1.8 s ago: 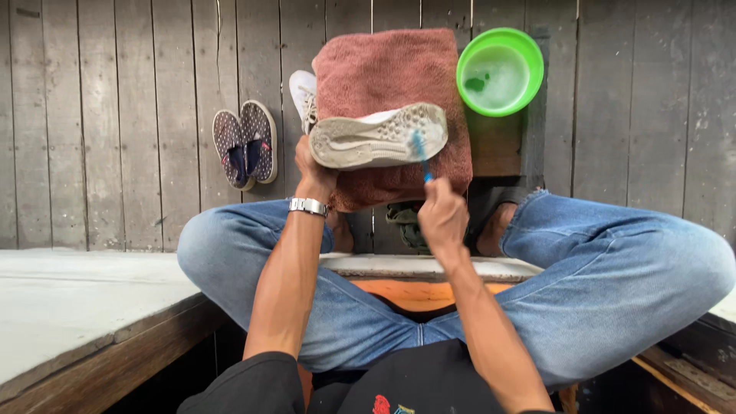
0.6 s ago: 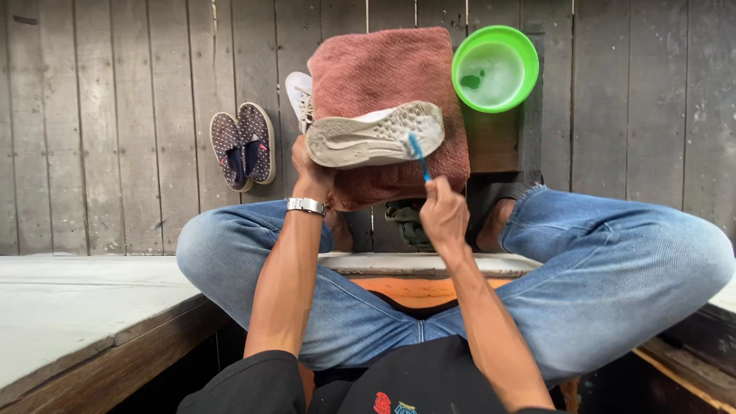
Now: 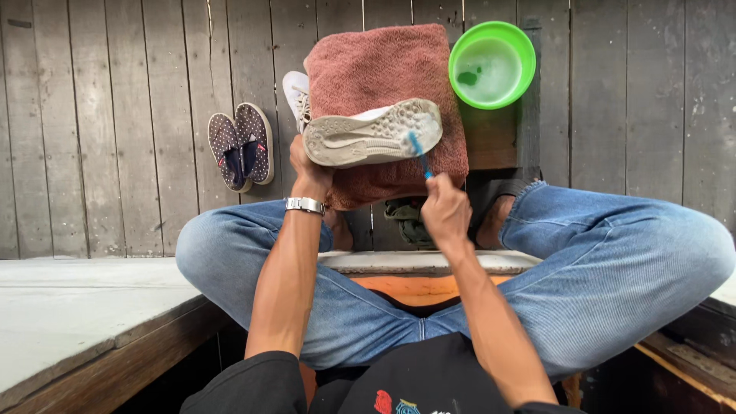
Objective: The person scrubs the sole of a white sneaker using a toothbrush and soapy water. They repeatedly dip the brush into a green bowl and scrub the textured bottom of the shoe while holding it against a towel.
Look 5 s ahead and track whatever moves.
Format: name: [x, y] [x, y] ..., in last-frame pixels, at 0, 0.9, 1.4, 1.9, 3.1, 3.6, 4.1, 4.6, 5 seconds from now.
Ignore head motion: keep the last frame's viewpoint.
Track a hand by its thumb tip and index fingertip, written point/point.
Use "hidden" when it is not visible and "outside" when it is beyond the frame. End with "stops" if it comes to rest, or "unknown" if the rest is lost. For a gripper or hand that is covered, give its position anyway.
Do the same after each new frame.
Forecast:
blue toothbrush: [422, 159] [426, 156] [449, 145] [431, 150] [445, 141] [428, 150] [425, 154] [437, 148] [424, 154]
left hand: [329, 145]/[320, 142] [328, 147]/[322, 143] [324, 143]/[322, 141] [320, 136]/[320, 137] [320, 135]/[320, 135] [321, 134]/[321, 134] stops
right hand: [435, 179]/[430, 190] [439, 176]/[435, 188] [458, 168]/[451, 180] [445, 170]/[439, 182] [448, 167]/[441, 182] [440, 173]/[433, 182] stops

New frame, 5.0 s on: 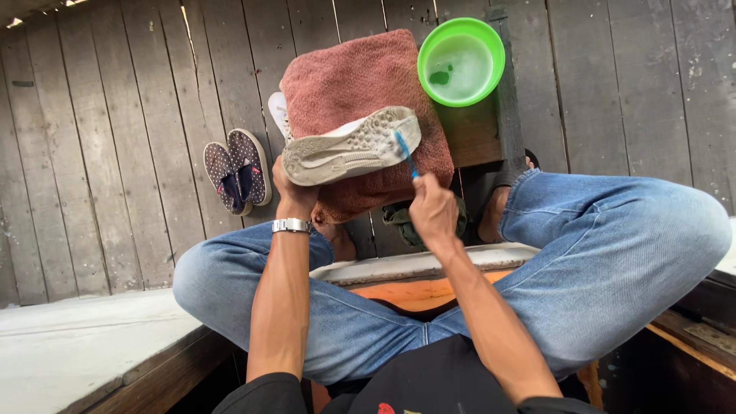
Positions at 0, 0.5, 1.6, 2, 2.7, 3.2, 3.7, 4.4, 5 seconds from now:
blue toothbrush: [408, 158] [405, 146] [408, 141] [415, 140] [415, 143] [423, 141] [403, 151] [426, 140] [424, 143]
right hand: [422, 176]/[419, 187] [417, 168]/[414, 182] [422, 162]/[418, 175] [425, 161]/[422, 175] [419, 168]/[413, 180] [428, 166]/[423, 179] [416, 172]/[409, 183] [429, 172]/[419, 181] [423, 174]/[416, 185]

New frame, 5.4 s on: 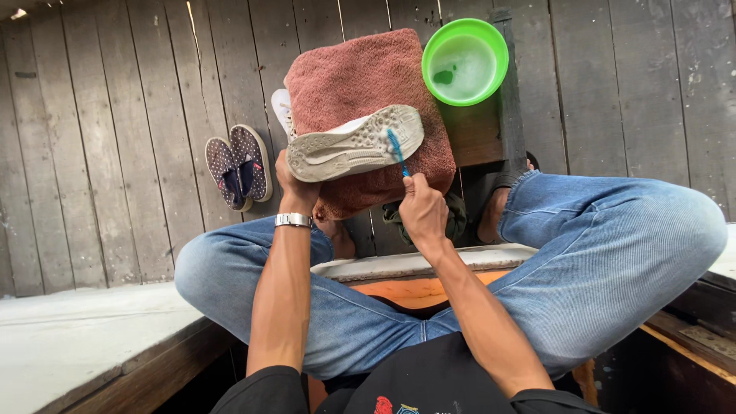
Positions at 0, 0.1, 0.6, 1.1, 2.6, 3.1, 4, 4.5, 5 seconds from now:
blue toothbrush: [399, 154] [413, 144] [410, 145] [424, 142] [415, 133] [394, 141] [390, 140] [412, 127] [394, 138]
left hand: [312, 128]/[318, 127] [311, 129]/[316, 129] [316, 143]/[322, 144] [305, 155]/[316, 156] [302, 150]/[299, 162] stops
right hand: [415, 175]/[410, 188] [423, 168]/[421, 182] [420, 170]/[419, 180] [429, 171]/[427, 181] [423, 158]/[430, 175] [407, 163]/[414, 178] [404, 161]/[413, 176] [415, 155]/[422, 171] [409, 162]/[412, 172]

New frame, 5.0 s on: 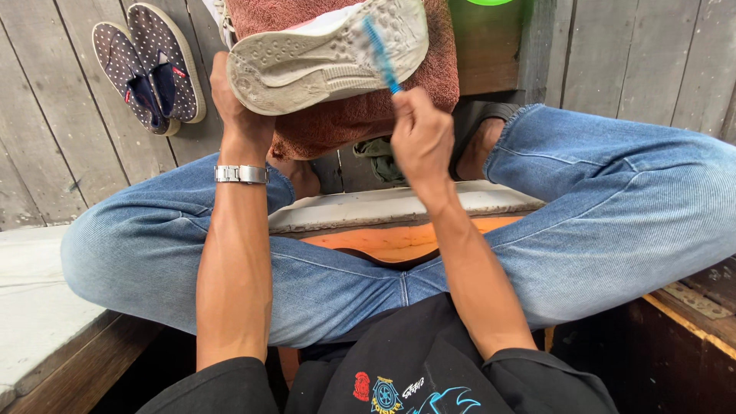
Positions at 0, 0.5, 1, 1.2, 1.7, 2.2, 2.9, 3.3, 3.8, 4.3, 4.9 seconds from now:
blue toothbrush: [383, 58] [377, 65] [411, 49] [373, 74] [410, 48] [395, 66] [423, 54] [386, 81] [409, 82] [401, 84] [403, 76]
left hand: [242, 63]/[235, 82] [243, 62]/[237, 80] [237, 62]/[234, 80] [236, 63]/[231, 82] [243, 61]/[239, 80] [239, 63]/[231, 84] [244, 65]/[255, 69] [235, 56]/[252, 59] [233, 68]/[254, 76] [246, 71]/[259, 72] [245, 75]/[260, 81]
right hand: [403, 96]/[403, 109] [395, 103]/[400, 123] [411, 94]/[414, 114] [396, 106]/[395, 119] [409, 96]/[411, 113] [410, 102]/[407, 118] [423, 97]/[418, 113] [409, 110]/[399, 133] [415, 119]/[404, 137] [419, 118]/[406, 139] [418, 113]/[403, 126]

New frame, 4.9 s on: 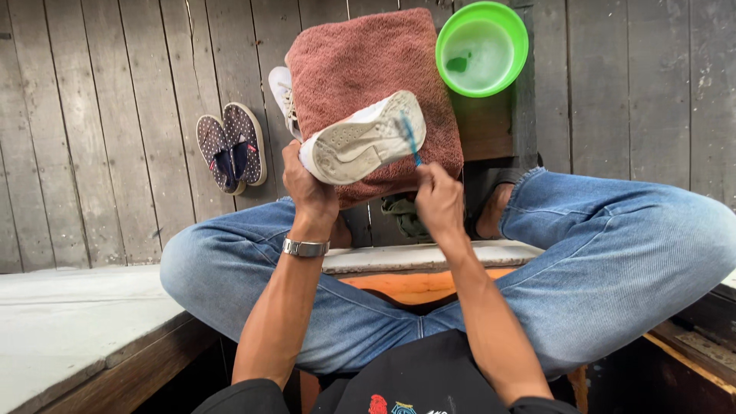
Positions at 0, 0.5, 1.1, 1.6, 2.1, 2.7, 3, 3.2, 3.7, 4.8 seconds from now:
white sneaker with dirty textured sole: [363, 138] [363, 142] [353, 138] stops
blue toothbrush: [413, 144] [397, 153] [398, 143] [409, 131] [416, 127] [399, 128] [400, 124] [406, 125] [397, 134] [382, 143]
left hand: [299, 144]/[309, 148] [300, 144]/[312, 146] [295, 135]/[301, 139] [293, 135]/[301, 135] [297, 140]/[306, 137] [300, 140]/[307, 136] [300, 135]/[308, 130] stops
right hand: [425, 170]/[415, 181] [413, 177]/[405, 191] [414, 170]/[404, 177] [416, 155]/[412, 168] [423, 151]/[423, 166] [409, 150]/[410, 166] [406, 151]/[407, 167] [415, 148]/[417, 162] [411, 155]/[409, 170] [398, 162]/[399, 175]

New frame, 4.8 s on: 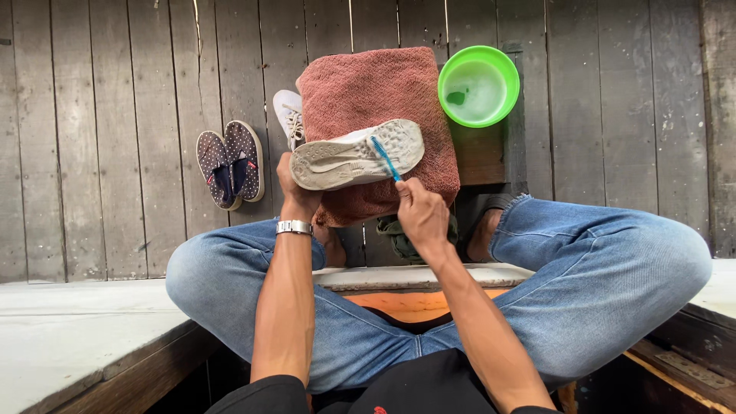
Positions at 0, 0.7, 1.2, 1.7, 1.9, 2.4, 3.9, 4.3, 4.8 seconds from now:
blue toothbrush: [389, 161] [414, 150] [394, 168] [402, 168] [420, 153] [396, 169] [388, 175] [417, 158] [401, 164]
right hand: [404, 179]/[403, 191] [419, 174]/[417, 189] [413, 184]/[409, 195] [412, 186]/[414, 201] [426, 180]/[416, 191] [414, 188]/[409, 196] [408, 190]/[405, 200] [417, 186]/[410, 193] [413, 185]/[410, 196]

